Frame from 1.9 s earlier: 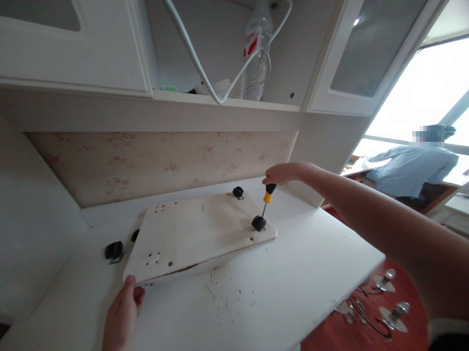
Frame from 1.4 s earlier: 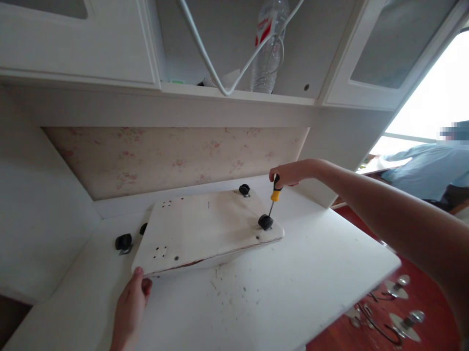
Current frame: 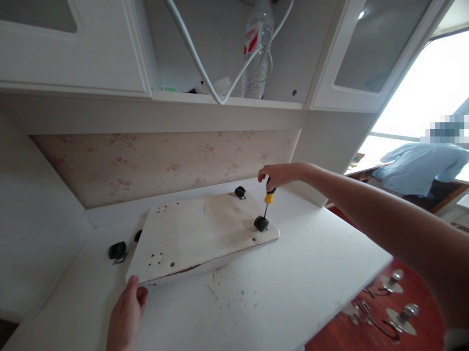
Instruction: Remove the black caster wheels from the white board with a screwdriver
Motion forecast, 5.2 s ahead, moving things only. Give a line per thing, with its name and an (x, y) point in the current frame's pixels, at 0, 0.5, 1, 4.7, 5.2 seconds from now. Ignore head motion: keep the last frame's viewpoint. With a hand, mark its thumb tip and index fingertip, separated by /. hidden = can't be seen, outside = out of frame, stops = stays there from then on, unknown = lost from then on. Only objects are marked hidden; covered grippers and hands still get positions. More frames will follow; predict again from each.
yellow and black screwdriver: (269, 197) (268, 196) (270, 197) (288, 254) (283, 257)
left hand: (138, 278)/(144, 288) (138, 278)/(143, 289) (138, 278)/(143, 287) (228, 283)/(232, 285) (262, 247)/(264, 255)
right hand: (267, 190)/(261, 183) (261, 187)/(265, 184) (267, 190)/(264, 185) (293, 265)/(287, 269) (291, 268)/(287, 268)

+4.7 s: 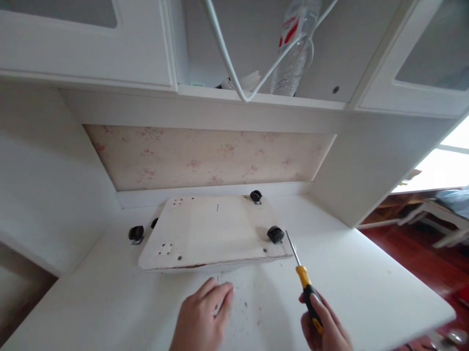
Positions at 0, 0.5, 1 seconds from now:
yellow and black screwdriver: (303, 277) (298, 279) (286, 276)
black caster wheel: (276, 234) (276, 234) (257, 230)
left hand: (231, 293)/(235, 295) (273, 261)/(275, 271) (256, 245)/(256, 250)
right hand: (310, 292)/(301, 293) (307, 295)/(300, 292) (298, 290)/(289, 286)

